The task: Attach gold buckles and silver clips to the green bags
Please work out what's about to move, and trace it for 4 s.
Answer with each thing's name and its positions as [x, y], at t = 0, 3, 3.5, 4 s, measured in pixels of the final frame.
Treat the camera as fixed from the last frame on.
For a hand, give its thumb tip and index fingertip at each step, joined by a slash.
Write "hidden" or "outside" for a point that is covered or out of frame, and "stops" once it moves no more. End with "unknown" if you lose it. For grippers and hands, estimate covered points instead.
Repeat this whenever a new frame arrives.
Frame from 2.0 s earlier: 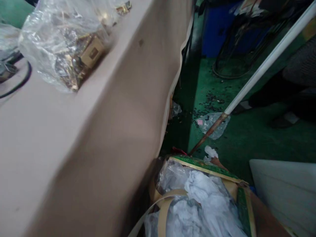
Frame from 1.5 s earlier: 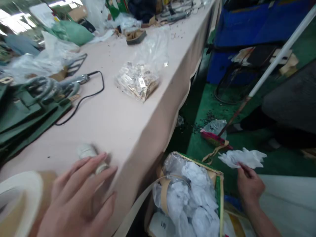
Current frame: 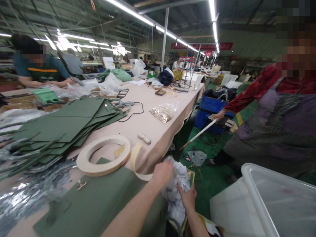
long strip of beige tape: [135, 170] [131, 145] [133, 144] [134, 146]
left hand: [170, 168]/[171, 168] [100, 164]/[104, 160] stops

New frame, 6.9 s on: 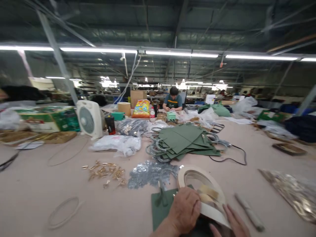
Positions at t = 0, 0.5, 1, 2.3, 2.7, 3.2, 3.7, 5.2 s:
long strip of beige tape: [212, 212] [216, 199] [220, 187] [141, 227] [129, 227] outside [155, 229] outside
large roll of beige tape: [201, 187] [195, 187] [190, 187] [194, 185] stops
left hand: [197, 202]/[199, 203] [169, 225]/[173, 204] [140, 219]/[146, 212] [129, 213]/[141, 212] [131, 209]/[135, 204] outside outside outside

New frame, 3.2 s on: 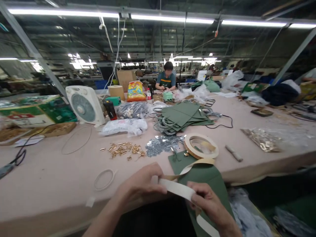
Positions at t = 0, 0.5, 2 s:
long strip of beige tape: [177, 188] [183, 171] [207, 192]
left hand: [168, 193]/[162, 183] [175, 211]/[169, 207] [210, 173]/[217, 177]
right hand: [192, 198]/[192, 209] [207, 157]/[206, 162] [214, 180]/[210, 176]

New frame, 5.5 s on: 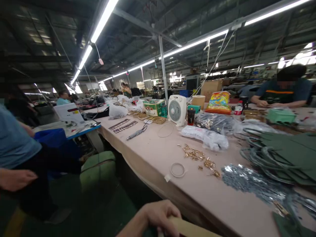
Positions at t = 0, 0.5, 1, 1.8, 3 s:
long strip of beige tape: [193, 230] [181, 218] [180, 211] [236, 224] outside
left hand: outside/[179, 234] [110, 214]/[100, 228] unknown

